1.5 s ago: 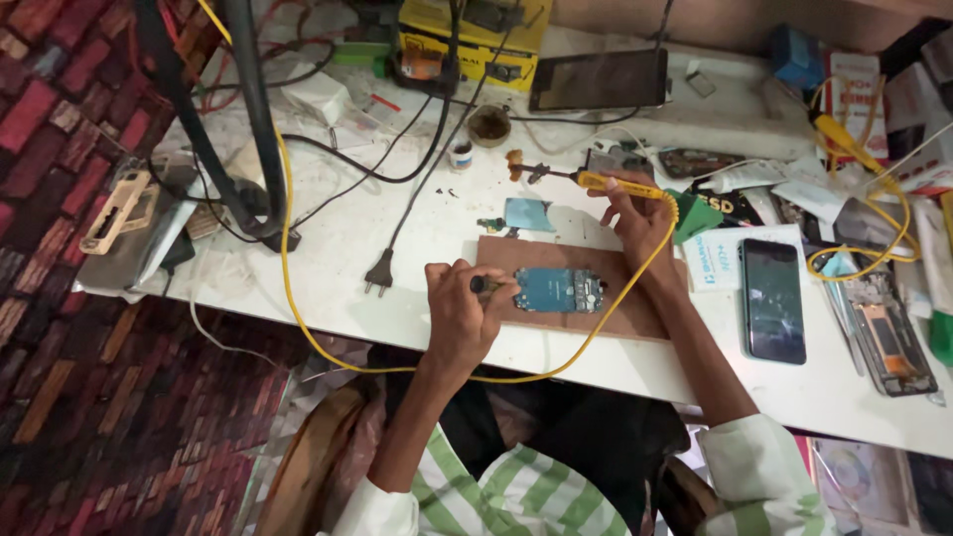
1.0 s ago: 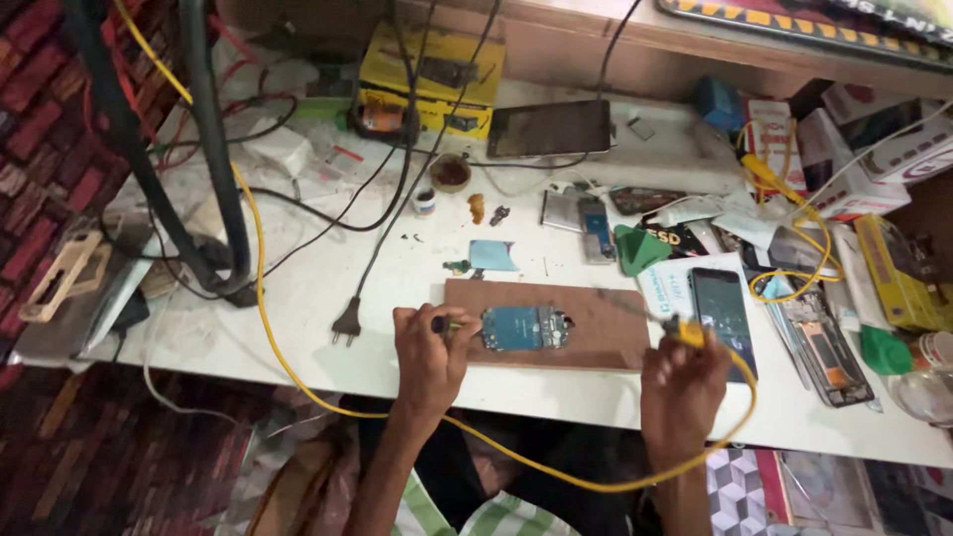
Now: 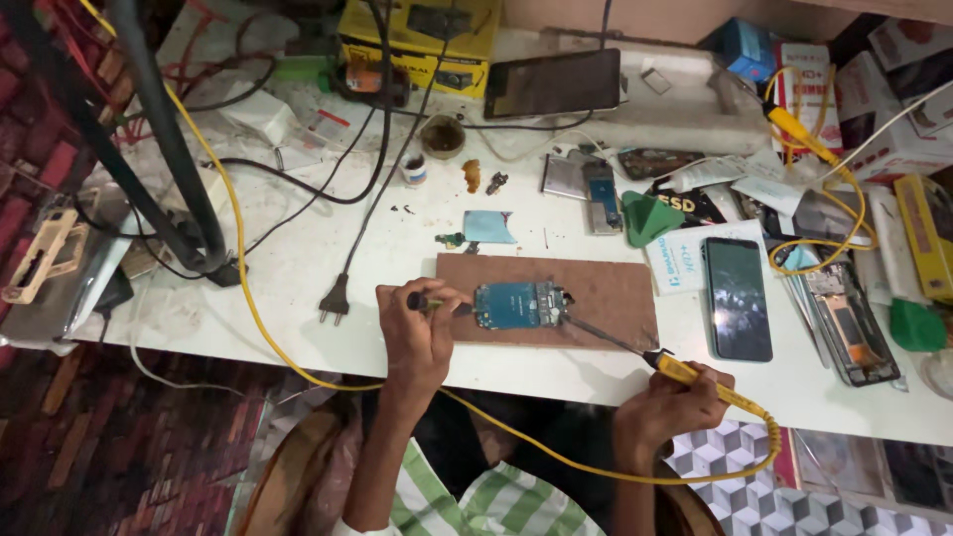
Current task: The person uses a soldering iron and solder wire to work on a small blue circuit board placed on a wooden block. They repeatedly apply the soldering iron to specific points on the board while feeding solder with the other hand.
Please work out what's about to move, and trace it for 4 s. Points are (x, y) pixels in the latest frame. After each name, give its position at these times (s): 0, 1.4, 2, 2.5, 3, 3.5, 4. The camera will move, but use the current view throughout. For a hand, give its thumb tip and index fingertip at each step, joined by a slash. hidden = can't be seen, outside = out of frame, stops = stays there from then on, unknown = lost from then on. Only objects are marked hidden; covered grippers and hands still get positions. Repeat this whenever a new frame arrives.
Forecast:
yellow soldering iron: (677, 371) (627, 412) (635, 399) (644, 392) (677, 389) (649, 358) (650, 363)
small black and green screwdriver: (427, 302) (423, 302) (421, 301) (416, 295) (414, 293) (410, 289) (426, 307)
left hand: (452, 297)/(441, 286) (449, 293)/(435, 280) (445, 293)/(431, 284) (439, 290)/(426, 282) (436, 287)/(425, 281) (430, 284)/(422, 275) (447, 300)/(437, 301)
right hand: (711, 376)/(697, 376) (652, 423)/(657, 421) (664, 409)/(663, 417) (676, 394)/(670, 402) (724, 409)/(704, 409) (685, 357)/(672, 363) (692, 362)/(674, 369)

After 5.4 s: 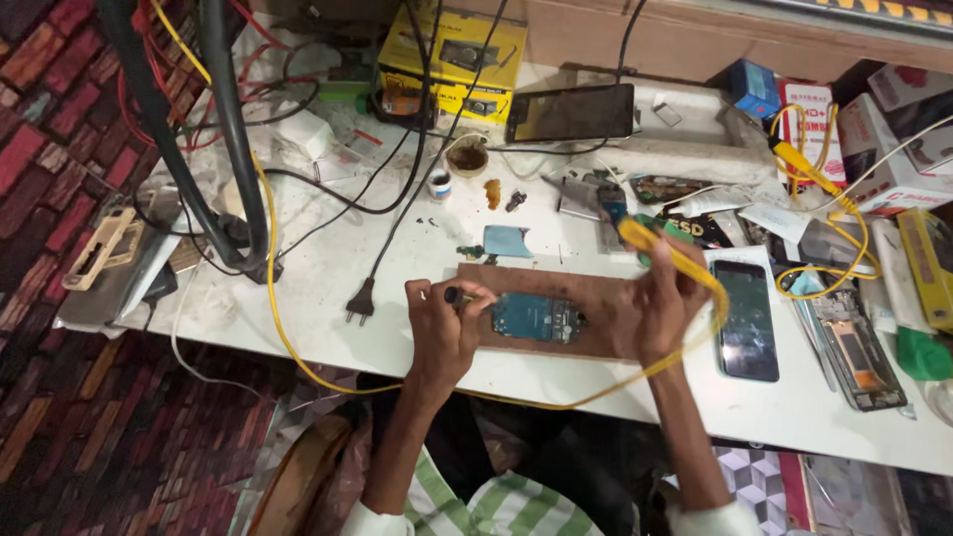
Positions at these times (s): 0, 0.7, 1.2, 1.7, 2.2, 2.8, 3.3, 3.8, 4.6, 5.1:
yellow soldering iron: (637, 235) (581, 194) (577, 193) (579, 199) (572, 212) (577, 217) (577, 219) (584, 210) stops
right hand: (662, 248)/(658, 236) (586, 199)/(585, 184) (581, 197)/(580, 183) (587, 198)/(582, 188) (587, 214)/(576, 204) (593, 209)/(579, 208) (597, 211)/(582, 211) (602, 204)/(589, 201) (603, 196)/(589, 194) (597, 196)/(582, 199)

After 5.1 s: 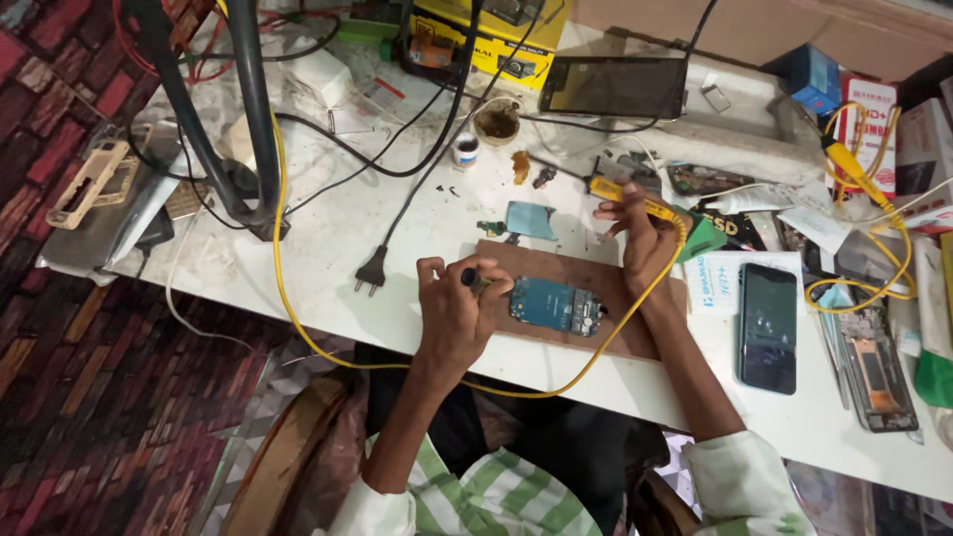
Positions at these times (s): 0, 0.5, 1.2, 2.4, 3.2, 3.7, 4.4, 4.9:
yellow soldering iron: (612, 191) (607, 186) (613, 194) (711, 393) (693, 388) (646, 414) (568, 414) (598, 411)
right hand: (632, 184)/(614, 186) (630, 185)/(610, 183) (639, 191)/(618, 184) (763, 404)/(728, 398) (740, 397)/(717, 399) (687, 425)/(674, 426) (564, 423)/(572, 446) (598, 417)/(603, 439)

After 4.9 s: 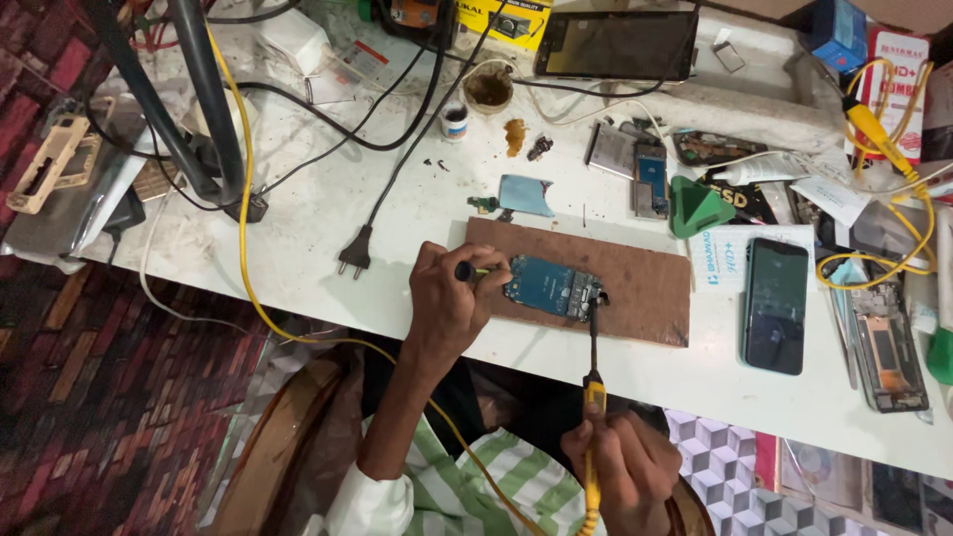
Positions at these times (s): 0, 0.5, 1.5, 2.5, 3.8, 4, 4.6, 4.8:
yellow soldering iron: (594, 402) (632, 378) (696, 397) (700, 400) (698, 400) (698, 395) (712, 370) (714, 370)
small black and green screwdriver: (474, 271) (474, 271) (463, 264) (470, 262) (470, 267) (476, 279) (489, 290) (484, 283)
left hand: (508, 269)/(482, 248) (509, 267)/(482, 249) (498, 256)/(476, 241) (503, 261)/(480, 243) (502, 262)/(478, 243) (510, 278)/(482, 257) (520, 284)/(485, 267) (518, 289)/(486, 270)
right hand: (594, 409)/(598, 430) (647, 385)/(655, 422) (749, 411)/(721, 407) (754, 416)/(734, 407) (751, 406)/(729, 413) (757, 402)/(727, 407) (779, 367)/(738, 376) (778, 365)/(733, 373)

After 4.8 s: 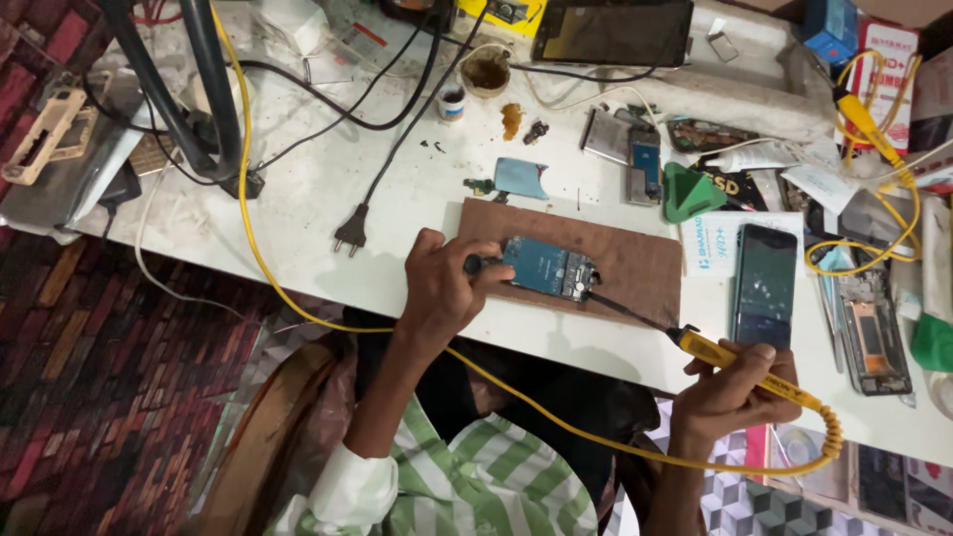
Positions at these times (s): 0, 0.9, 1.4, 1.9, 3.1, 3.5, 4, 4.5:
yellow soldering iron: (707, 350) (725, 383) (716, 361) (716, 362) (710, 357) (709, 358) (759, 338) (634, 145)
small black and green screwdriver: (481, 264) (495, 245) (505, 261) (509, 268) (499, 253) (497, 252) (495, 251) (496, 245)
left hand: (515, 270)/(483, 250) (527, 262)/(505, 230) (535, 269)/(510, 240) (542, 274)/(515, 243) (534, 261)/(506, 233) (533, 257)/(507, 232) (524, 250)/(505, 230) (521, 245)/(504, 229)
right hand: (771, 344)/(726, 354) (801, 402)/(760, 393) (770, 378)/(738, 366) (728, 356)/(734, 368) (731, 383)/(748, 363) (745, 364)/(730, 357) (816, 381)/(786, 330) (662, 146)/(646, 148)

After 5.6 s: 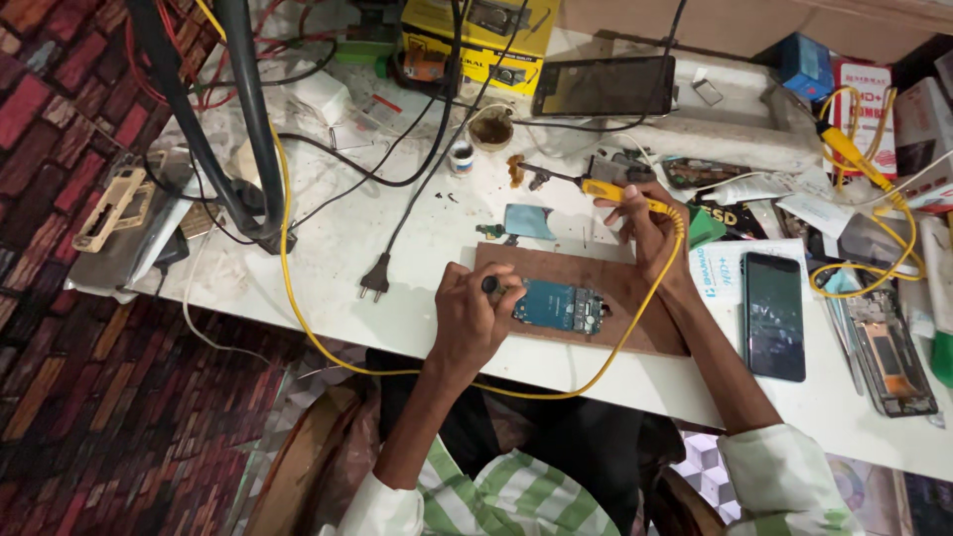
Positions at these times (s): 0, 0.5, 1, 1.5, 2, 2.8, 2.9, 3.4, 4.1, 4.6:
yellow soldering iron: (605, 191) (605, 199) (605, 190) (610, 183) (627, 202) (736, 411) (737, 411) (720, 409) stops
right hand: (632, 188)/(615, 200) (636, 185)/(622, 209) (631, 186)/(619, 200) (637, 181)/(619, 183) (669, 189)/(647, 203) (794, 427)/(751, 425) (799, 424)/(754, 426) (782, 425)/(745, 426) (771, 433)/(754, 422) (780, 427)/(739, 427)

